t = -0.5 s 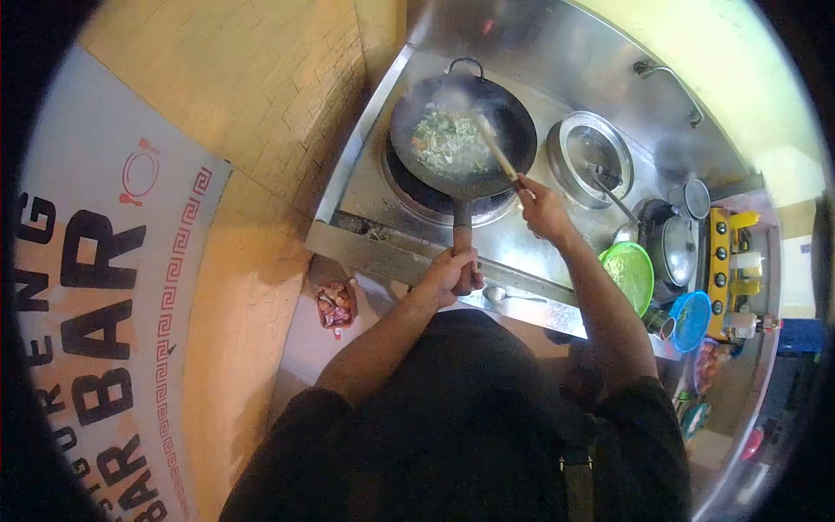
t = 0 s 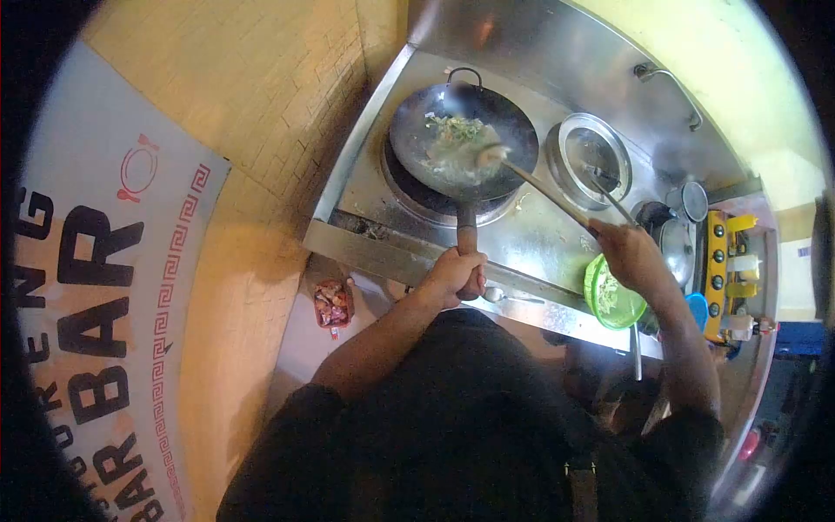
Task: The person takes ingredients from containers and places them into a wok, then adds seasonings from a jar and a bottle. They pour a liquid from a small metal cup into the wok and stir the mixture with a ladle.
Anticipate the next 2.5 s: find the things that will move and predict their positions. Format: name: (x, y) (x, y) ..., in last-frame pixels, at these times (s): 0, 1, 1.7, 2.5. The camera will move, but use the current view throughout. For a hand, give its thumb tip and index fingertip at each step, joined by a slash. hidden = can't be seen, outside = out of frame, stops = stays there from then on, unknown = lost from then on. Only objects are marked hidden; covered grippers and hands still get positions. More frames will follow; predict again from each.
long-handled metal ladle: (545, 191) (513, 165) (536, 181) (488, 154)
left hand: (486, 256)/(479, 263) (474, 256)/(469, 257) (484, 260)/(479, 267) (412, 293)/(419, 294)
right hand: (601, 238)/(589, 222) (551, 216)/(547, 202) (594, 234)/(584, 219) (535, 196)/(527, 177)

